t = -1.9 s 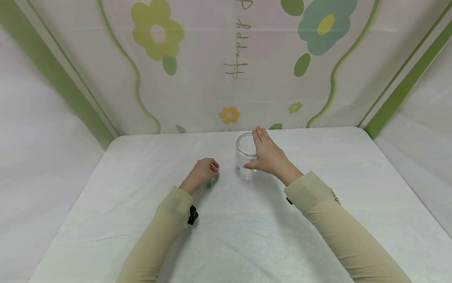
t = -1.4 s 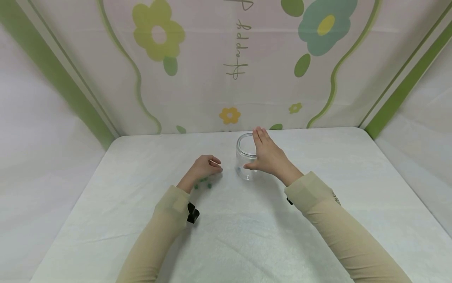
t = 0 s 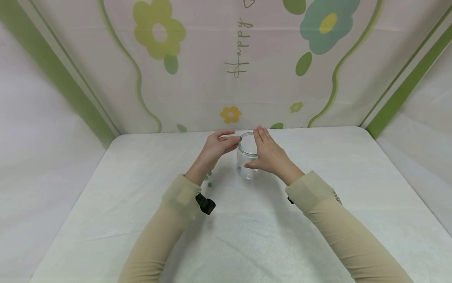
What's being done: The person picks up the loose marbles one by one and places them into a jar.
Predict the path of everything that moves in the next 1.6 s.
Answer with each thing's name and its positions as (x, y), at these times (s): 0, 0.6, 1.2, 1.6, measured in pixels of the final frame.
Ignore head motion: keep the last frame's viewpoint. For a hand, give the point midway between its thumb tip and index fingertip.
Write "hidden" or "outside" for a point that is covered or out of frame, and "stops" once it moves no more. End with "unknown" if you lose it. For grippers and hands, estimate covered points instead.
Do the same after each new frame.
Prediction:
left hand: (237, 135) (242, 137) (237, 139) (228, 142)

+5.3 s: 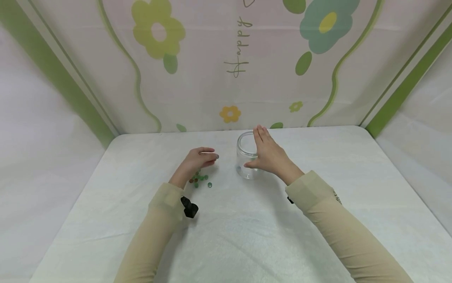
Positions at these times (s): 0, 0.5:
green glass marble: (218, 156) (225, 147)
left hand: (215, 153) (223, 144)

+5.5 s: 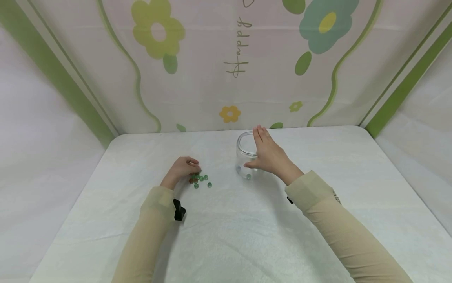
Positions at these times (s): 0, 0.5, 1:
dark green glass marble: (200, 171) (199, 168) (204, 155)
left hand: (198, 167) (197, 163) (199, 153)

